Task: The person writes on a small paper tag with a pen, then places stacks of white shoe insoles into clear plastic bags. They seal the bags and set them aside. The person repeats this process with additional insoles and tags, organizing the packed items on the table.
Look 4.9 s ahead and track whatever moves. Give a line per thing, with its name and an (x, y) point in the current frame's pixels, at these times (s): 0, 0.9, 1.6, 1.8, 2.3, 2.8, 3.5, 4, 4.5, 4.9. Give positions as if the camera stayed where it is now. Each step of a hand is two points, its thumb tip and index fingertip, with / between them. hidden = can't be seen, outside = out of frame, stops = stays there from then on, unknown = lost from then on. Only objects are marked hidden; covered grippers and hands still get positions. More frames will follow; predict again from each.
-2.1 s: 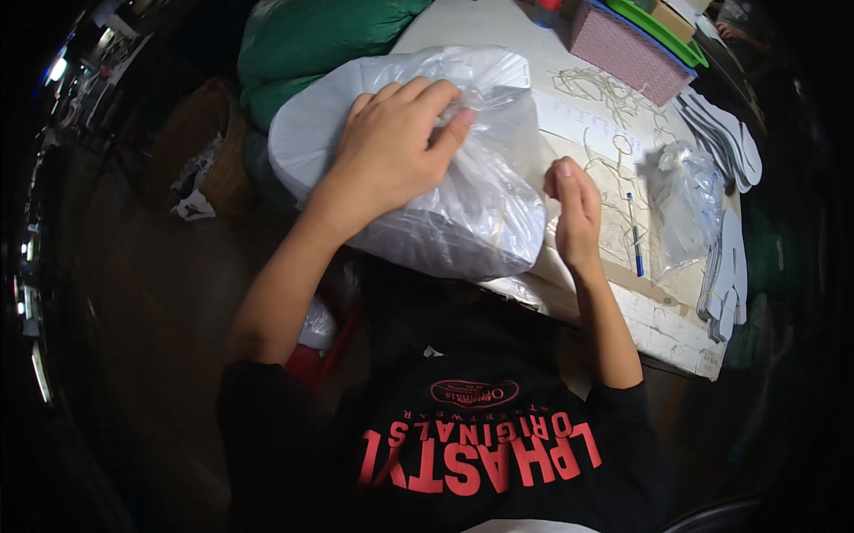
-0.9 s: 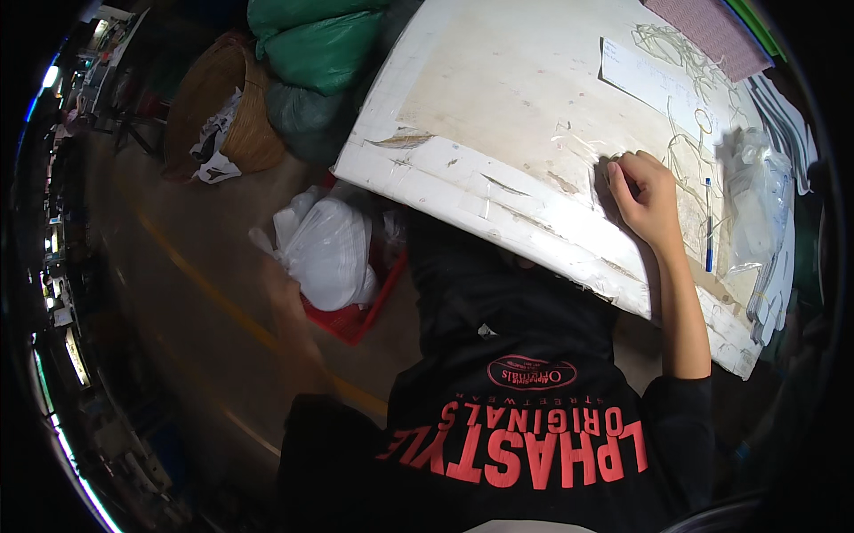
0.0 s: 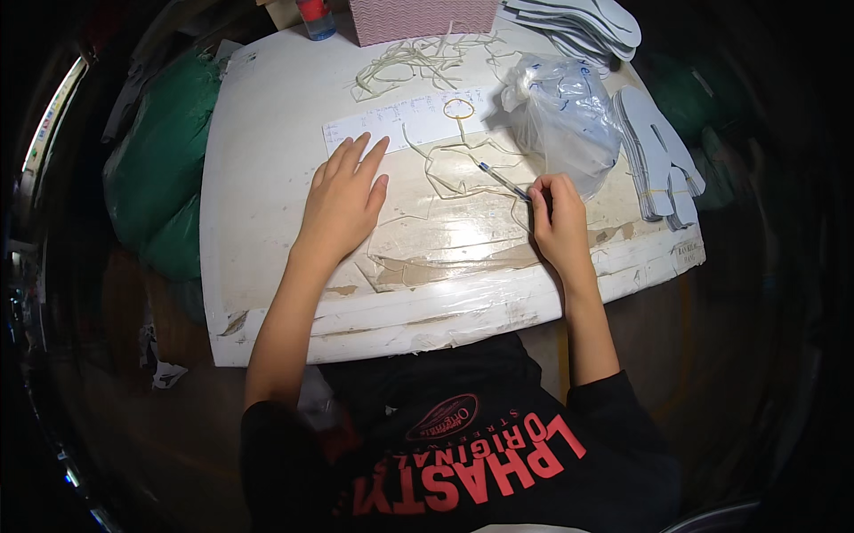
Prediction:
blue ballpoint pen: (510, 185) (476, 192) (424, 12) (427, 24) (384, 298) (458, 89) (487, 195) stops
long white paper with handwriting: (404, 124) (372, 231) stops
yellow rubber band: (458, 109) (409, 212) stops
bunch of pale strings: (460, 172) (479, 229) (450, 74) (459, 80) (449, 89) stops
left hand: (376, 177)/(377, 152) (321, 289)/(318, 267) (308, 285)/(303, 268) (307, 283)/(303, 266) (307, 283)/(303, 266) (305, 284)/(302, 267) (311, 284)/(307, 270) (314, 283)/(311, 273) stops
right hand: (531, 194)/(536, 189) (475, 233)/(493, 186) (415, 41)/(429, 31) (420, 51)/(436, 15) (404, 287)/(393, 267) (465, 112)/(469, 94) (531, 359)/(526, 365) (515, 328)/(506, 328) (502, 282)/(491, 275) (487, 241)/(475, 228)

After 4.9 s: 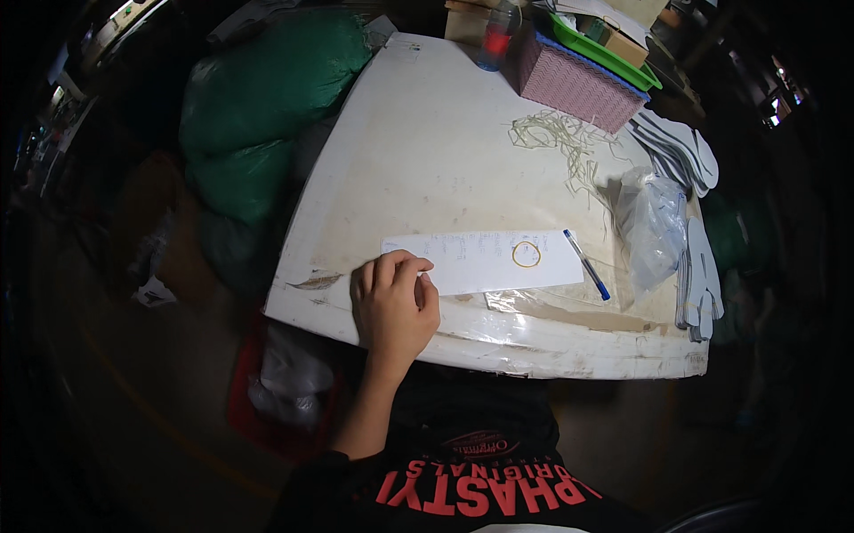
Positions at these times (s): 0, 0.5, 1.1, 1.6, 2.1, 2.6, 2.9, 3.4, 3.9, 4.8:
blue ballpoint pen: (587, 264) (587, 264) (587, 264) (587, 264) (583, 254) (551, 270) (554, 270) (547, 250) (572, 249) (665, 290)
long white paper with handwriting: (483, 261) (483, 261) (483, 261) (483, 261) (483, 261) (483, 261) (483, 261) (483, 261) (487, 240) (494, 245)
yellow rubber band: (526, 253) (526, 253) (526, 253) (526, 253) (526, 253) (526, 253) (526, 253) (531, 240) (591, 182) (591, 182)
small white paper tag: hidden hidden (569, 403) (483, 299) (486, 312) (476, 293) (492, 279) (503, 269) (509, 268) (509, 287)
small white paper tag: hidden hidden (570, 403) (499, 296) (531, 296) (530, 296) (535, 282) (540, 286) (550, 262) (571, 254)
blue pen cap: (603, 290) (603, 290) (603, 290) (603, 290) hidden hidden hidden hidden hidden (564, 340)
left hand: (421, 280)/(423, 271) (416, 287)/(424, 277) (433, 301)/(444, 291) (447, 295)/(451, 284) (474, 339)/(494, 310) (470, 296)/(467, 269) (493, 294)/(505, 260) (507, 287)/(515, 257) (510, 284)/(512, 248) (575, 314)/(558, 349)
right hand: (573, 300)/(561, 287) (555, 424)/(549, 421) (594, 403)/(596, 402) (540, 304)/(544, 310) (565, 278)/(575, 262) (542, 301)/(546, 267) (556, 285)/(542, 259) (547, 257)/(545, 246) (563, 264)/(564, 239) (672, 254)/(657, 294)

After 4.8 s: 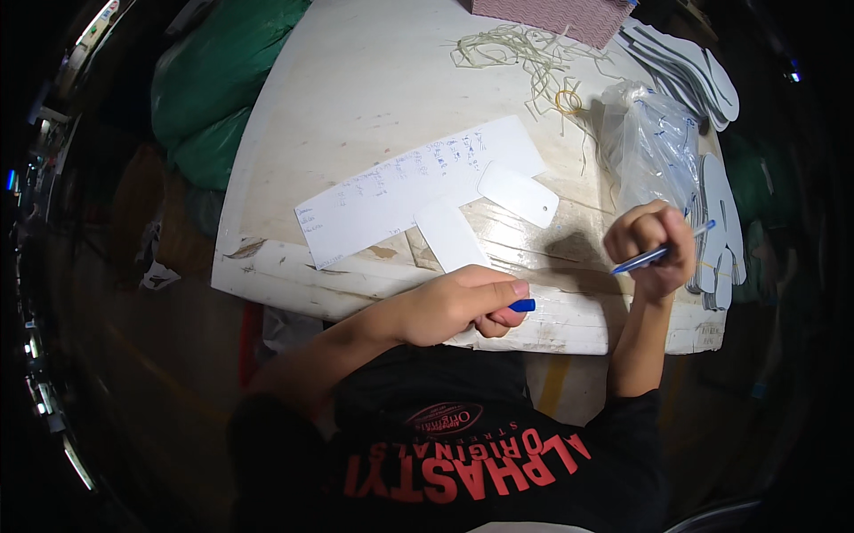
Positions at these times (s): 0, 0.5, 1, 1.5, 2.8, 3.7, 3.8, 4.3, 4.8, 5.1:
blue ballpoint pen: (663, 249) (578, 198) (568, 227) (547, 238) (543, 231) (549, 230) (551, 229) (562, 221) (554, 225) (546, 231)
small white paper tag: (518, 195) (526, 222) (515, 230) (503, 235) (502, 233) (505, 236) (506, 236) (519, 237) (511, 236) (506, 234)
blue pen cap: (523, 305) (540, 342) hidden hidden hidden hidden hidden hidden hidden hidden
left hand: (525, 276)/(502, 322) (505, 366)/(524, 315) (492, 348)/(515, 322) (493, 348)/(513, 323) (491, 350)/(517, 322) (493, 353)/(517, 325) (492, 354)/(516, 327) (511, 355)/(524, 335) stops
right hand: (673, 198)/(652, 254) (545, 151)/(538, 190) (540, 184)/(537, 219) (502, 200)/(519, 222) (499, 197)/(512, 217) (506, 191)/(518, 217) (512, 188)/(519, 218) (532, 177)/(527, 216) (516, 182)/(517, 218) (508, 188)/(514, 219)

